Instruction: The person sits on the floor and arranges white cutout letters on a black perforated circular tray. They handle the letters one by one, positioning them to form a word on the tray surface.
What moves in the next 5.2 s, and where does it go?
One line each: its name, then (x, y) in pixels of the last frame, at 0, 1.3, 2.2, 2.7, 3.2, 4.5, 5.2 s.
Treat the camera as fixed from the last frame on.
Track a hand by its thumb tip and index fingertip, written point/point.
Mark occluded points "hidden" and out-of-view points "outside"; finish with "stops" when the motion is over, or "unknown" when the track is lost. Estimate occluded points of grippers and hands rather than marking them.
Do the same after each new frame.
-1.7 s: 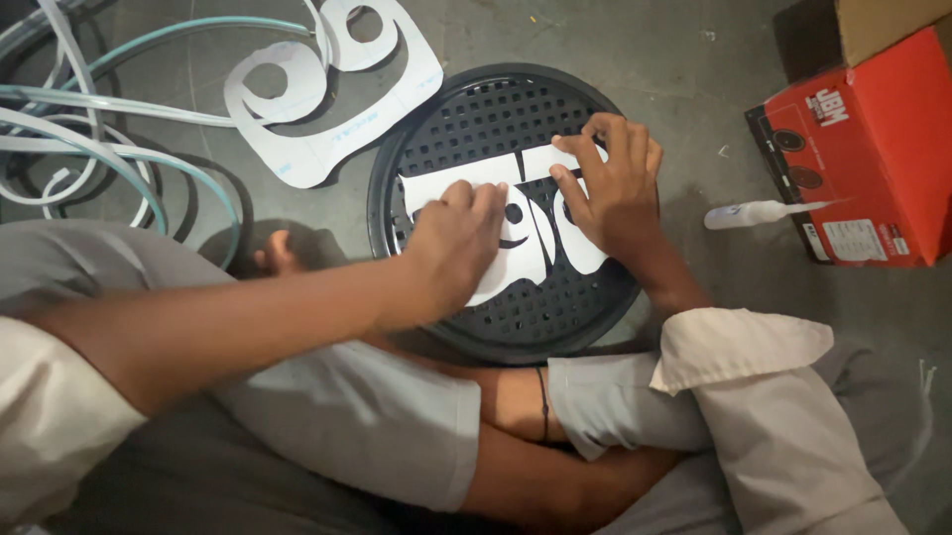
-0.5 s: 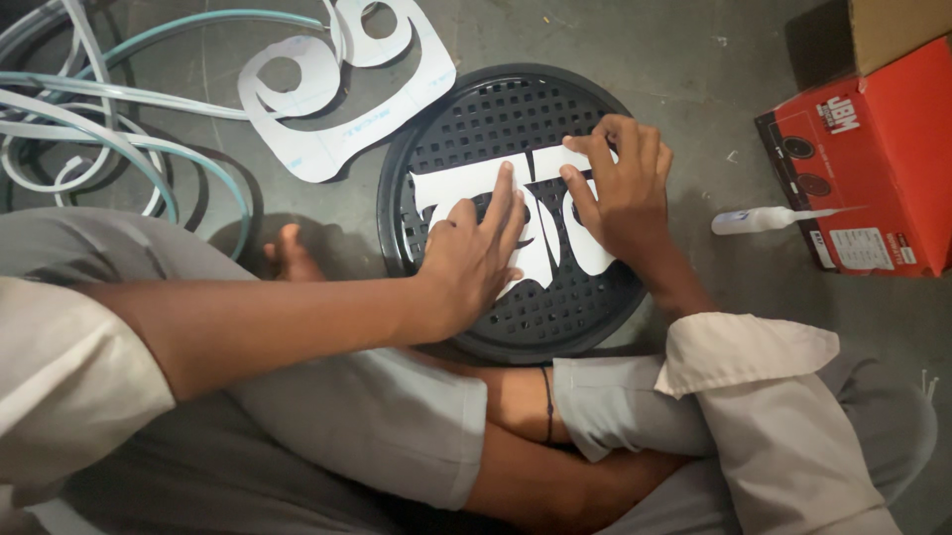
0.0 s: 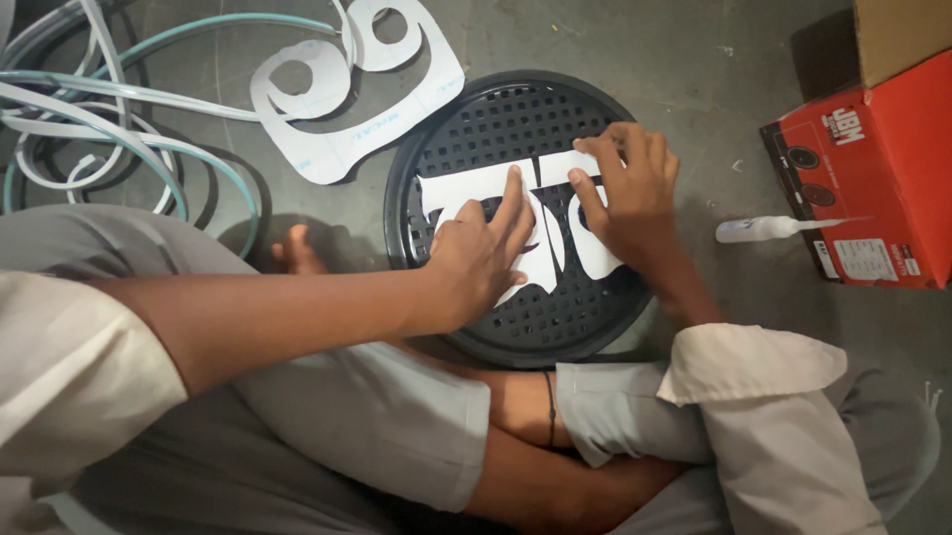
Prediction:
left hand: (520, 282)/(524, 198) (524, 277)/(528, 197) (525, 278)/(530, 198) (524, 270)/(512, 218) (522, 270)/(529, 211) (523, 267)/(520, 215) (522, 269)/(522, 214)
right hand: (573, 178)/(579, 145) (586, 166)/(587, 143) (577, 164)/(578, 137) (468, 186)/(439, 173) (463, 179)/(431, 173) (457, 180)/(418, 172) (464, 180)/(420, 172)

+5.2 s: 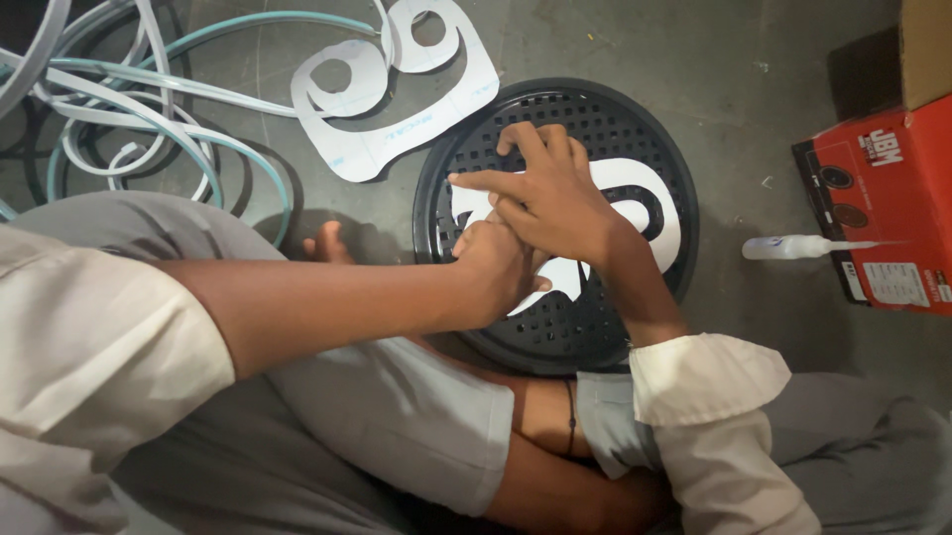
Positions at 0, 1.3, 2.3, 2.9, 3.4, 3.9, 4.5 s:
left hand: (548, 287)/(550, 234) (547, 290)/(555, 213) (546, 290)/(555, 212) (545, 293)/(554, 218) stops
right hand: (502, 197)/(461, 186) (551, 151)/(523, 138) (581, 162)/(566, 158) (584, 166)/(566, 161) (612, 165)/(586, 163) stops

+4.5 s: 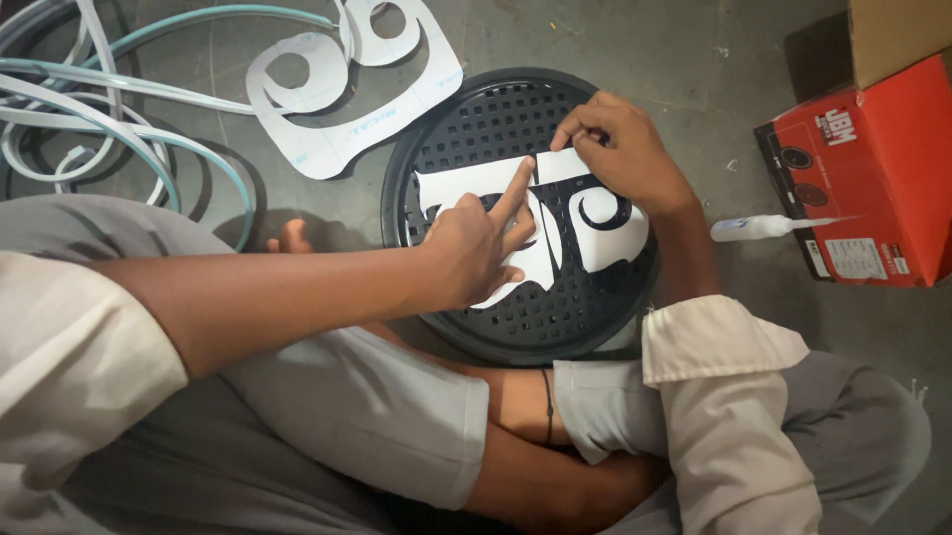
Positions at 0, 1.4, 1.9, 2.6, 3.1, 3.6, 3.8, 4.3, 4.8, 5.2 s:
left hand: (516, 280)/(522, 206) (519, 276)/(526, 205) (516, 275)/(524, 206) (518, 274)/(526, 205) (521, 276)/(528, 209) (524, 270)/(510, 228) (523, 272)/(516, 228) (523, 273)/(515, 234) (525, 276)/(510, 235) (522, 276)/(507, 233)
right hand: (578, 139)/(560, 143) (586, 146)/(548, 145) (649, 162)/(607, 148) (675, 214)/(642, 194) (682, 210)/(671, 198) (487, 190)/(443, 174) (490, 190)/(435, 170) (491, 192)/(427, 160) (492, 194)/(433, 171) (493, 197)/(432, 174)

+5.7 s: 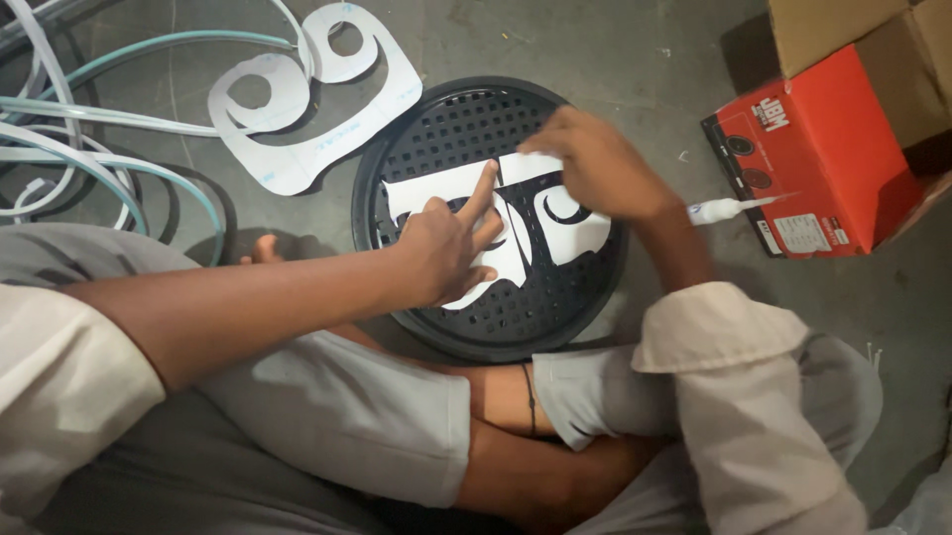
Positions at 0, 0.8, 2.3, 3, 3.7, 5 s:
right hand: (571, 159)/(527, 149) (633, 278)/(604, 254) (583, 296)/(547, 257) (571, 215)/(538, 194) (594, 216)/(576, 197) (572, 229)/(546, 211)

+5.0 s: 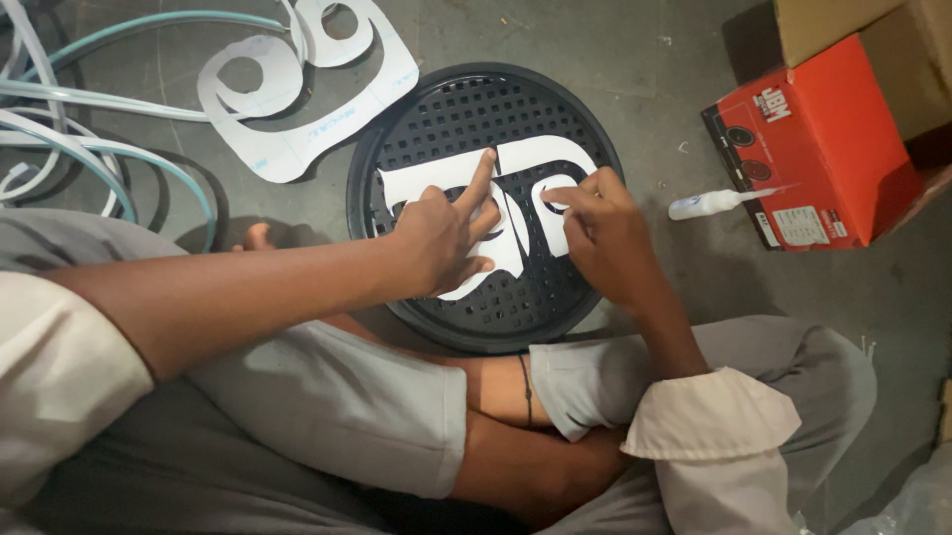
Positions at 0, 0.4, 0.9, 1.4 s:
right hand: (574, 215)/(548, 196) (599, 220)/(573, 207) (608, 191)/(591, 170) (540, 195)/(518, 171)

